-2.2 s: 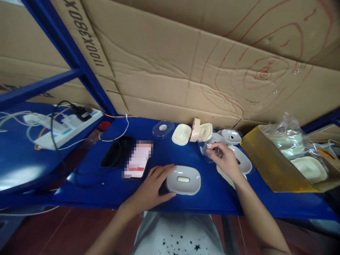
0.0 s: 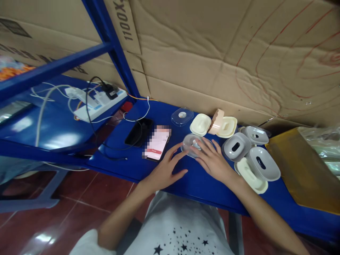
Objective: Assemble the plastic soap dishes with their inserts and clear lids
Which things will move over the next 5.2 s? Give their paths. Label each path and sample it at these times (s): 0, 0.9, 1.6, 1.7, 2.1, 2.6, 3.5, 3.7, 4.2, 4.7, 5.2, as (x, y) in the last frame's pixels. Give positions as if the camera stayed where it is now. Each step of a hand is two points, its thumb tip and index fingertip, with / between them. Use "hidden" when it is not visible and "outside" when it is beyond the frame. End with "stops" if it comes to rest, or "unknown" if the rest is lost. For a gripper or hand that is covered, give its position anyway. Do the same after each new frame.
gray soap dish with cream base: (193, 146) (196, 139) (194, 138) stops
clear lid with sticker: (193, 144) (197, 136) stops
gray slotted soap dish: (236, 147) (242, 146) (211, 163) (211, 163) (195, 162) (210, 166) (211, 175) (204, 168) stops
cream soap dish base: (251, 176) (251, 176) (249, 172) (243, 174) (213, 176) (216, 183) hidden hidden hidden hidden hidden
clear lid with sticker: (182, 115) (182, 115) (182, 115) (182, 115) (182, 115) (182, 115) (182, 115) (182, 115) (184, 114) (204, 167) (205, 165)
left hand: (185, 170)/(189, 151) (205, 153)/(209, 144) (198, 180)/(200, 166) (197, 180)/(200, 169) (179, 177)/(185, 165) (191, 181)/(204, 187) (194, 176)/(197, 169) (185, 127)/(185, 118) (186, 123)/(184, 110) (192, 179)/(206, 165) (197, 180)/(209, 165)
right hand: (198, 158)/(189, 147) (231, 164)/(227, 157) (242, 189)/(238, 178) (239, 192)/(232, 181) (220, 195)/(209, 192) (219, 187)/(231, 170) (218, 193)/(210, 187) (212, 190)/(206, 177) (212, 187)/(210, 174) (215, 189)/(227, 176) (214, 183)/(212, 169)

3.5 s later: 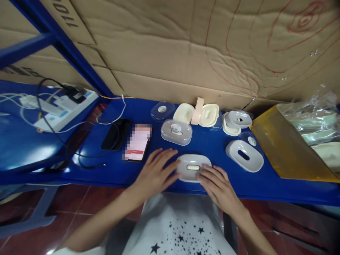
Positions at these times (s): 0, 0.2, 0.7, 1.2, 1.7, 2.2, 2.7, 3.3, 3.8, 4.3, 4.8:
gray slotted soap dish: (193, 167) (187, 161) (186, 161) (187, 163) (189, 161) (195, 162) (212, 138) stops
clear lid with sticker: (163, 110) (163, 110) (165, 109) (186, 161) (189, 158) (194, 160) (211, 135) stops
gray slotted soap dish: (245, 156) (245, 156) (245, 156) (245, 156) (245, 156) (245, 156) (233, 171) (213, 165) (195, 165) (179, 161) (173, 155)
cream soap dish base: (209, 115) (209, 115) (209, 115) (209, 115) (209, 115) (209, 115) (209, 115) (209, 115) (209, 115) (220, 111) (209, 174)
clear lid with sticker: (250, 140) (250, 140) (250, 140) (250, 140) (250, 140) (250, 140) (250, 140) (252, 141) (244, 149) stops
left hand: (178, 171)/(180, 163) (163, 121)/(163, 112) (168, 118)/(164, 104) (175, 174)/(187, 158) (182, 173)/(192, 157) (188, 174)/(196, 160) (210, 145)/(214, 133) (199, 177)/(200, 170) (186, 179)/(187, 175) (178, 177)/(181, 173) (172, 168)/(175, 159)
right hand: (205, 183)/(196, 178) (199, 181)/(191, 170) (198, 178)/(194, 166) (201, 179)/(209, 165) (200, 173)/(195, 161) (216, 169)/(220, 154) (230, 186)/(224, 176) (244, 143)/(250, 134) (228, 133)/(227, 125) (223, 115)/(229, 106) (218, 186)/(208, 180)

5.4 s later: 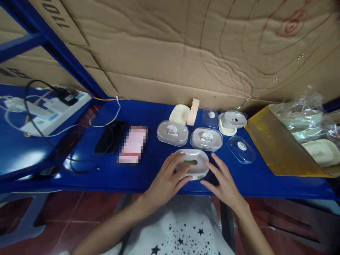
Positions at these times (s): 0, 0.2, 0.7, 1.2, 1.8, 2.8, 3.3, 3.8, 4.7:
gray slotted soap dish: (191, 163) (191, 164) (190, 167) (189, 167) (189, 166) (191, 174) (209, 167) (246, 151) (248, 151)
clear lid with sticker: (242, 149) (242, 149) (242, 149) (242, 149) (239, 148) (188, 171) (209, 166) (248, 149) (249, 149)
left hand: (189, 176)/(191, 169) (189, 180)/(190, 169) (186, 181)/(189, 172) (185, 182)/(189, 173) (180, 182)/(185, 168) (183, 186)/(186, 164) (172, 167)/(175, 150) (196, 120)/(189, 103) (183, 109)/(180, 101)
right hand: (204, 179)/(204, 163) (203, 177)/(198, 165) (202, 180)/(197, 171) (203, 182)/(195, 173) (234, 157)/(243, 144) (198, 188)/(192, 174) (215, 182)/(213, 169) (235, 164)/(248, 151) (218, 164)/(224, 149)

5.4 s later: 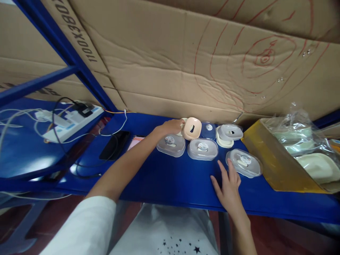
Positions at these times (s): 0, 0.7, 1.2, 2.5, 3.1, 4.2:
peach slotted soap dish: (192, 128) (192, 128) (192, 128) (182, 177) stops
cream soap dish base: (171, 121) (171, 117) (177, 176) (167, 191) hidden hidden
clear lid with sticker: (208, 130) (208, 130) (208, 130) (208, 130) (208, 130) (191, 154)
right hand: (214, 176)/(218, 161) (214, 177)/(217, 162) (199, 142)/(199, 139) (188, 194)/(179, 183) (197, 179)/(188, 167) (191, 169)/(190, 154)

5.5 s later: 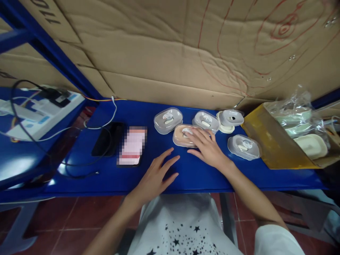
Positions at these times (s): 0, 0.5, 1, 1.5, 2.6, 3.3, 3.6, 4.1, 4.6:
gray slotted soap dish: (232, 118) (232, 117) (231, 117) (230, 119) (216, 166) (218, 163) (213, 166) (200, 165) (191, 166)
cream soap dish base: (225, 126) (225, 126) (222, 118) (221, 117) (209, 146) (197, 174) (197, 179) hidden hidden
left hand: (175, 173)/(179, 157) (176, 172)/(181, 161) (185, 174)/(191, 167) (185, 174)/(191, 169) (190, 179)/(197, 166) (207, 199)/(219, 191) (196, 186)/(199, 172) (194, 183)/(199, 162) (183, 179)/(188, 159)
right hand: (192, 147)/(187, 133) (228, 127)/(227, 120) (218, 128)/(225, 118) (222, 129)/(223, 119) (215, 178)/(216, 176) (215, 178)/(213, 164) (207, 181)/(209, 165) (198, 183)/(187, 172) (225, 124)/(226, 115)

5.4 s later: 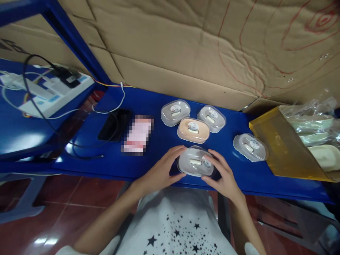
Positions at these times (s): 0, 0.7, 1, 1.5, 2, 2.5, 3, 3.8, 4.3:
peach slotted soap dish: (193, 131) (193, 131) (193, 131) (193, 131) (193, 131) (193, 131) (198, 120) stops
clear lid with sticker: (193, 127) (193, 127) (193, 127) (193, 127) (193, 127) (193, 127) (198, 117) (195, 106) (195, 106)
gray slotted soap dish: (195, 163) (192, 162) (192, 161) (191, 162) (192, 160) (217, 136) (218, 133) (220, 131) (221, 131)
clear lid with sticker: (199, 161) (194, 161) (193, 160) (192, 160) (193, 158) (219, 134) (220, 131) (222, 129) (225, 129)
left hand: (184, 173)/(187, 148) (184, 174)/(190, 154) (184, 174)/(190, 153) (184, 174)/(189, 151) (184, 172)/(188, 150) (181, 145)/(187, 129) (199, 127)/(200, 114) (199, 132)/(199, 124) (195, 130)/(197, 126)
right hand: (202, 176)/(204, 157) (199, 177)/(196, 160) (198, 175)/(195, 159) (197, 176)/(194, 159) (198, 172)/(197, 157) (219, 147)/(223, 134) (226, 127)/(226, 121) (214, 139)/(210, 131) (216, 140)/(212, 132)

